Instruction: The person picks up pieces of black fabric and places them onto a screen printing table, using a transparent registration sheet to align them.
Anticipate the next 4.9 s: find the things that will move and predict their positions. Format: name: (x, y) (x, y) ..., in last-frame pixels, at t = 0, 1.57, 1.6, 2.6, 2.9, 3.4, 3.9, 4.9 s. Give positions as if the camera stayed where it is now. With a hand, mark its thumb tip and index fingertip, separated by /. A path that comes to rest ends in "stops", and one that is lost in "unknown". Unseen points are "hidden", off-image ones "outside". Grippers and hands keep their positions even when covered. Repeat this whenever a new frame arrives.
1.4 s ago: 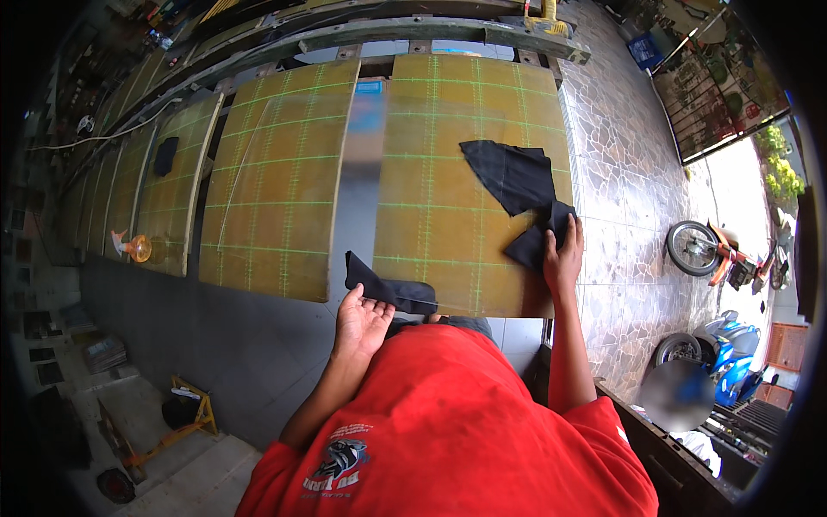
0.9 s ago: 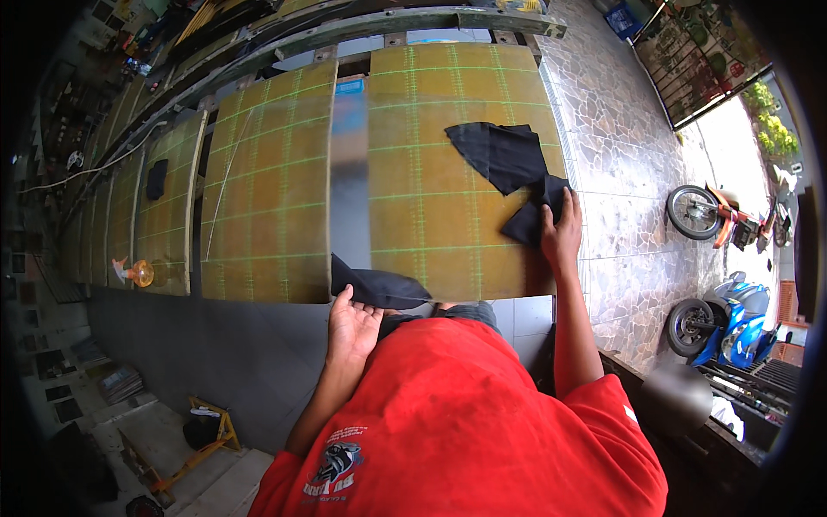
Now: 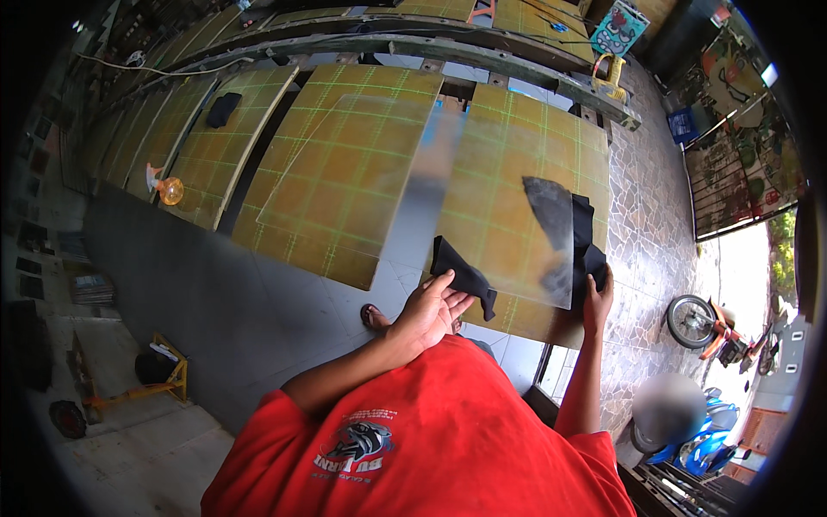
black fabric piece: (464, 275) (454, 294) stops
left hand: (451, 271)/(458, 275) (435, 283)/(440, 289) (436, 283)/(440, 289) (440, 234)/(437, 194) (431, 241)/(434, 202) (395, 236)/(400, 201) (426, 268)/(432, 224) (391, 218)/(367, 185)
right hand: (590, 276)/(606, 263) (591, 279)/(605, 265) (591, 279)/(605, 264) (593, 278)/(608, 265) (596, 281)/(613, 271) (602, 332)/(619, 337) (531, 399)/(543, 407) (532, 421)/(539, 423)

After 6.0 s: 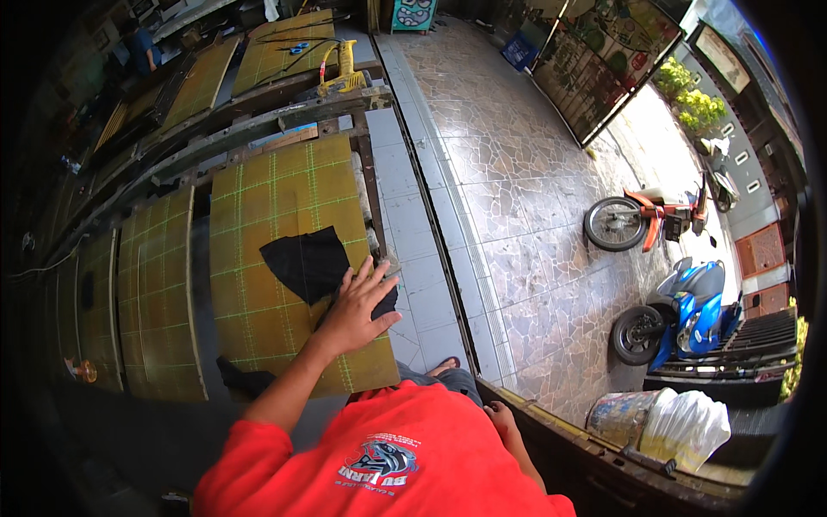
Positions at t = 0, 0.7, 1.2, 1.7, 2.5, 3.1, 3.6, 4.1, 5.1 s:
black fabric piece: (246, 380) (246, 380) (246, 380) (244, 386) (269, 447) (241, 320) (237, 301) (234, 295) (223, 240)
left hand: (399, 315)/(391, 278) (412, 342)/(391, 325) (417, 216)/(398, 198) (251, 399)/(236, 409) (261, 451)/(266, 452) (255, 362)/(252, 372) (262, 297)/(231, 301) (252, 275)/(227, 278) (234, 228)/(216, 228)
right hand: (484, 407)/(492, 403) (539, 291)/(541, 288) (512, 245)/(511, 244) (518, 199)/(518, 197) (488, 224)/(485, 219) (475, 218)/(470, 213) (498, 220)/(496, 216) (496, 220)/(496, 218) (526, 190)/(529, 192)

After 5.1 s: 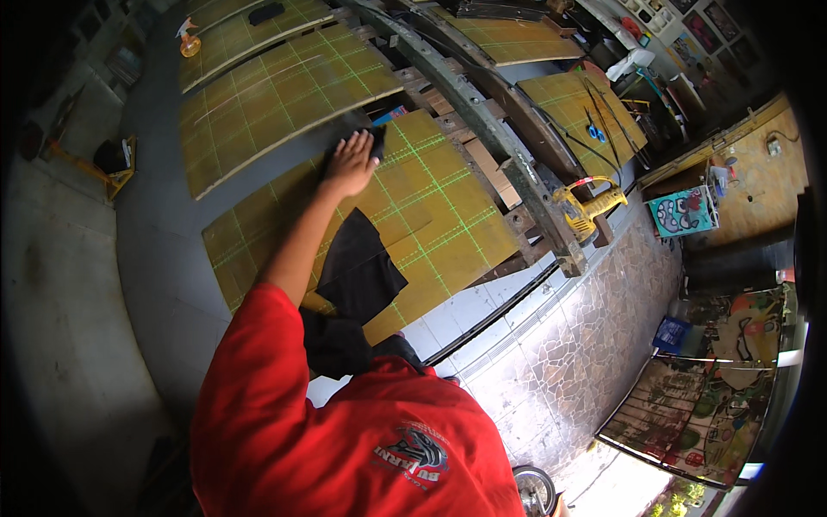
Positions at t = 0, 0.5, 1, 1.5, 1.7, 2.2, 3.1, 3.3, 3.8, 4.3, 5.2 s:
black fabric piece: (358, 147) (380, 173) (389, 174) (368, 153) (375, 166) (372, 150) (293, 102) (308, 117) (268, 167) (278, 193) (264, 165)
left hand: (373, 157)/(367, 135) (392, 185)/(391, 160) (401, 188)/(402, 162) (382, 164)/(374, 141) (381, 182)/(380, 154) (383, 160)/(377, 139) (325, 111)/(322, 93) (339, 124)/(332, 105) (292, 177)/(290, 154) (302, 206)/(304, 179) (284, 186)/(297, 162)
right hand: (524, 428)/(525, 429) (543, 454)/(542, 455) (549, 462)/(547, 463) (517, 423)/(514, 423) (508, 409)/(505, 410) (533, 364)/(528, 364) (507, 387)/(507, 388) (505, 383)/(502, 385) (485, 380)/(482, 383) (323, 359)/(350, 323) (307, 342)/(341, 329)

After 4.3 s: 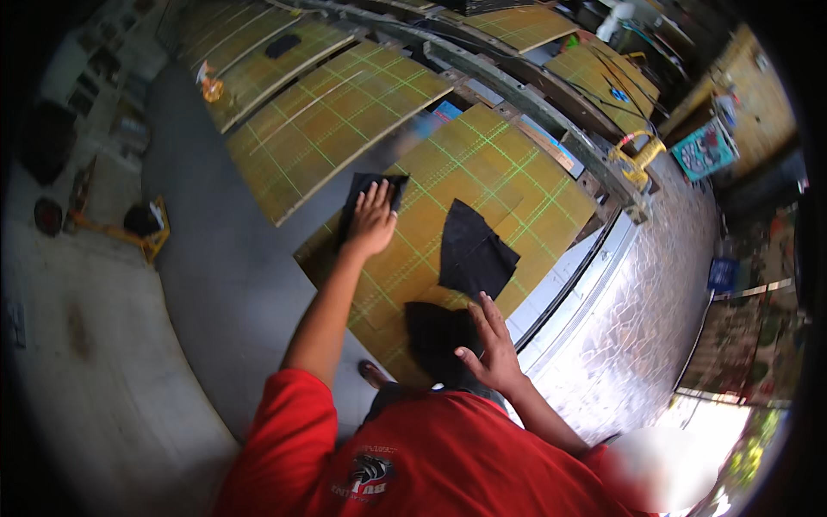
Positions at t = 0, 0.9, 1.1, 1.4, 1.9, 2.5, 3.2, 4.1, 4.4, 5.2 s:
black fabric piece: (373, 200) (357, 180) (360, 141) (390, 130) (413, 126) (426, 182) (237, 197) (407, 167) (432, 154) (437, 153)
left hand: (392, 213)/(386, 187) (367, 197)/(374, 172) (370, 156)/(377, 135) (405, 146)/(416, 126) (422, 141)/(438, 126) (427, 206)/(450, 186) (237, 178)/(256, 188) (392, 157)/(416, 151) (419, 142)/(438, 141) (422, 153)/(441, 150)
right hand: (460, 347)/(479, 305) (437, 337)/(467, 315) (450, 336)/(483, 324) (433, 360)/(464, 369) (355, 310)/(389, 323) (355, 264)/(393, 273) (368, 260)/(402, 260) (384, 242)/(414, 223) stops

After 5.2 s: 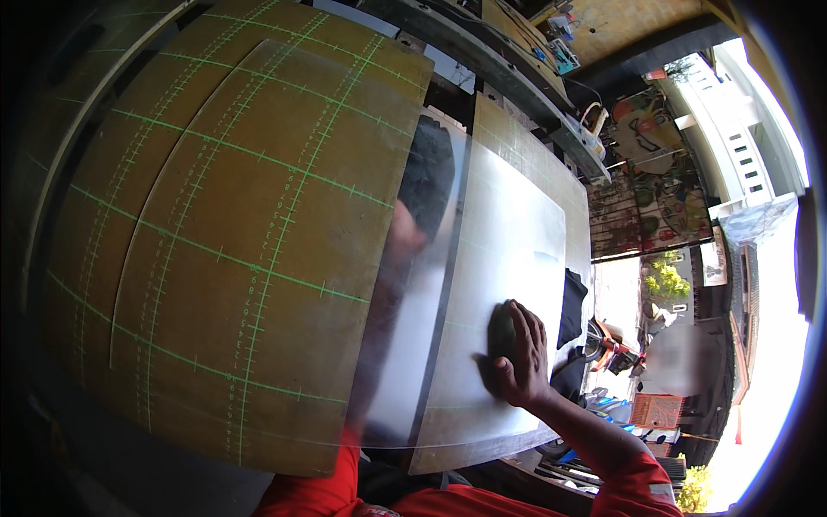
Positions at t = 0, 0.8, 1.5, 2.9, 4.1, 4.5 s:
black fabric piece: (426, 174) outside (419, 199) (384, 117) (338, 154) (266, 79)
left hand: (402, 179)/(424, 166) outside (427, 248)/(453, 214) (391, 168)/(420, 134) (349, 202)/(368, 159) (281, 107)/(291, 70)
right hand: (496, 361)/(515, 307) (477, 342)/(500, 296) (478, 353)/(500, 306) unknown

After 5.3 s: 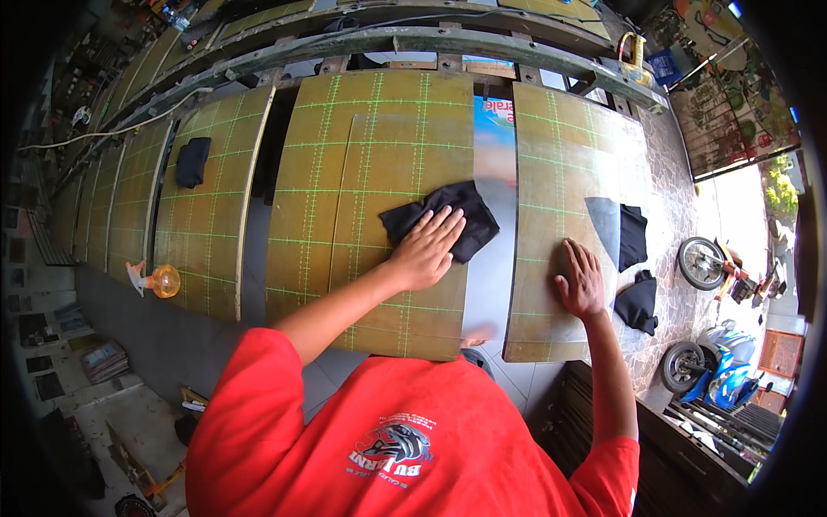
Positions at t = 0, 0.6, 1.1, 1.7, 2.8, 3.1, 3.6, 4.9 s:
black fabric piece: (439, 224) (467, 212) (528, 289) (555, 196) (488, 270) (560, 273) (535, 313) (461, 348)
left hand: (444, 249)/(458, 215) (480, 245)/(489, 213) (534, 333)/(548, 301) (357, 404)/(351, 391) (388, 381)/(386, 364) (403, 378)/(397, 355) (435, 364)/(427, 331) (449, 338)/(458, 300)
right hand: (557, 275)/(568, 242) (558, 269)/(573, 236) (526, 300)/(538, 261) (544, 195)/(566, 168) (482, 258)/(505, 218) (546, 284)/(560, 246) (532, 319)/(523, 296) (485, 321)/(465, 309)

